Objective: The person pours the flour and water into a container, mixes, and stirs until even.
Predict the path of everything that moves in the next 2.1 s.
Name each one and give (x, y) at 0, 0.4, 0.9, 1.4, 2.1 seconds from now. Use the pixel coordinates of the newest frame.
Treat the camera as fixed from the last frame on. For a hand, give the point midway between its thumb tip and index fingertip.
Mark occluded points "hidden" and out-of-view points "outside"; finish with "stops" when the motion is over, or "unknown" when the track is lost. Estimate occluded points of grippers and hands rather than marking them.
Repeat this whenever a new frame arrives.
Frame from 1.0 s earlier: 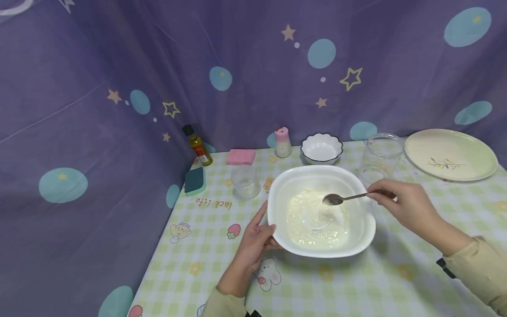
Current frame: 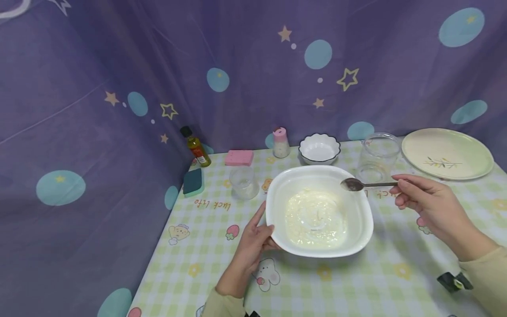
long-handled metal spoon: (369, 185) (383, 179) (400, 192) (398, 207) hidden
right hand: (390, 182) (410, 185) (412, 204) (405, 215) unknown

